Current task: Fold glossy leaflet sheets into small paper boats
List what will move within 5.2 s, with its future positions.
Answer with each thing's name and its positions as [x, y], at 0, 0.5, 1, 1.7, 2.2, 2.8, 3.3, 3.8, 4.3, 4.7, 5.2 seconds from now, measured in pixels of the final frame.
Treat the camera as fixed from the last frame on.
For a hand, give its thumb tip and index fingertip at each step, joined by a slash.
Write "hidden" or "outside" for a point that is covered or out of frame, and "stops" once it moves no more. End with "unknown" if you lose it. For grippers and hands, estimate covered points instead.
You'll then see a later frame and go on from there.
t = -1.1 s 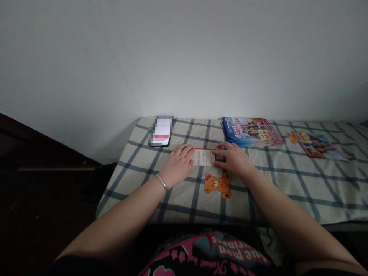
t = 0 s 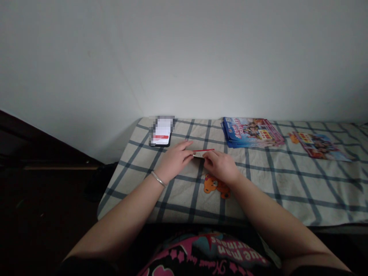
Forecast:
red and white printed leaflet: [200, 154] [205, 151] [204, 151] [204, 153] [203, 155] [204, 155] [202, 150] [203, 149] [202, 147] [203, 149] [203, 152]
left hand: [192, 156]/[195, 154] [201, 152]/[204, 152] [202, 153]/[203, 155] [202, 152]/[205, 155] [201, 152]/[200, 154] [202, 154]/[200, 154] [194, 148]/[197, 149] [200, 152]/[199, 152] [200, 152]/[200, 154] [199, 154]/[200, 157] [196, 154]/[198, 157]
right hand: [208, 159]/[205, 160] [209, 152]/[207, 154] [207, 153]/[206, 156] [207, 154]/[205, 157] [206, 155]/[206, 158] [207, 156]/[206, 159] [210, 152]/[211, 154] [208, 154]/[207, 156] stops

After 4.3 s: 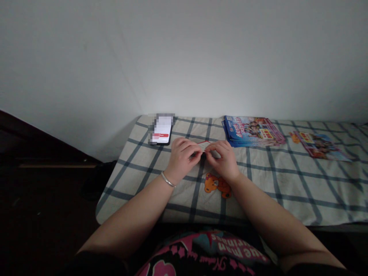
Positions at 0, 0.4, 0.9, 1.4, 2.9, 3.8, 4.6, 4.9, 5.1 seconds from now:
left hand: [201, 151]/[201, 153] [199, 153]/[200, 156] [196, 153]/[198, 156] [194, 151]/[196, 153] [190, 147]/[191, 149] [192, 153]/[195, 153] [191, 156]/[195, 141] [191, 153]/[195, 146] [195, 154]/[198, 154]
right hand: [208, 152]/[206, 154] [206, 154]/[204, 156] [207, 154]/[206, 156] [210, 153]/[209, 155] [220, 147]/[218, 149] [222, 145]/[219, 146] [213, 152]/[212, 139] [217, 150]/[212, 138] [218, 149]/[211, 148]

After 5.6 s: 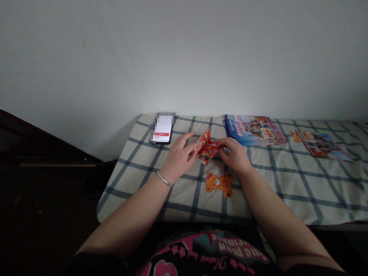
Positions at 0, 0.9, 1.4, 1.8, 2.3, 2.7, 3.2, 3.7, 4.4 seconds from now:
left hand: [195, 151]/[200, 146] [191, 150]/[194, 136] [194, 153]/[196, 135] [193, 151]/[194, 134] [195, 153]/[198, 137] [196, 156]/[199, 138] [200, 160]/[204, 157] [203, 163]/[205, 165] [202, 165]/[205, 165]
right hand: [221, 149]/[216, 149] [206, 167]/[200, 166] [212, 164]/[209, 167] [214, 160]/[209, 161] [205, 153]/[203, 154] [207, 153]/[205, 153] [209, 149]/[208, 149] [209, 150]/[209, 150] [208, 154]/[207, 149]

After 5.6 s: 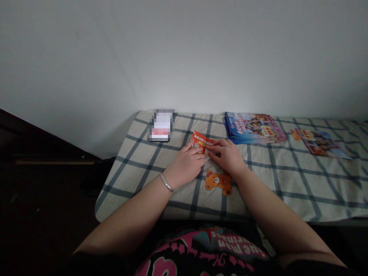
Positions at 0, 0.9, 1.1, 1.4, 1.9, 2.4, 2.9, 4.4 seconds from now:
left hand: [202, 164]/[205, 164] [198, 156]/[201, 155] [199, 159]/[203, 155] [199, 159]/[203, 155] [196, 158]/[199, 157] [200, 161]/[205, 154] [202, 161]/[205, 155] [205, 164]/[207, 157]
right hand: [209, 153]/[206, 148] [207, 150]/[204, 144] [208, 151]/[204, 146] [208, 150]/[205, 145] [207, 150]/[204, 146] [208, 151]/[205, 145] [210, 151]/[206, 150] [220, 149]/[220, 151]

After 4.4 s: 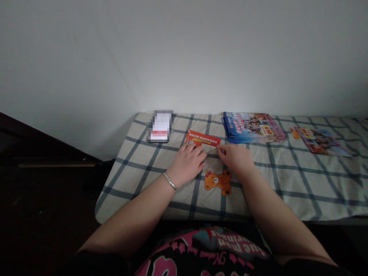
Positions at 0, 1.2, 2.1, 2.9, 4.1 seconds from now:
red and white printed leaflet: [202, 143] [202, 143] [195, 140] [201, 144] [204, 146]
left hand: [204, 164]/[206, 157] [198, 157]/[202, 153] [199, 155]/[198, 154] [194, 150]/[196, 151] [188, 146]/[193, 145]
right hand: [219, 149]/[219, 151] [215, 149]/[213, 149] [207, 155]/[208, 156] [212, 149]/[211, 141] [219, 146]/[216, 144]

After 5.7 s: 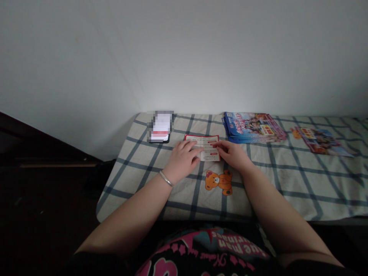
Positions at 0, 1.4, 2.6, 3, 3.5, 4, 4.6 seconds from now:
left hand: [198, 158]/[203, 149] [196, 157]/[201, 144] [199, 154]/[204, 147] [200, 157]/[201, 143] [200, 155]/[202, 147] [205, 155]/[202, 146] [205, 155]/[201, 146]
right hand: [218, 150]/[212, 147] [209, 151]/[210, 153] [209, 147]/[210, 150] stops

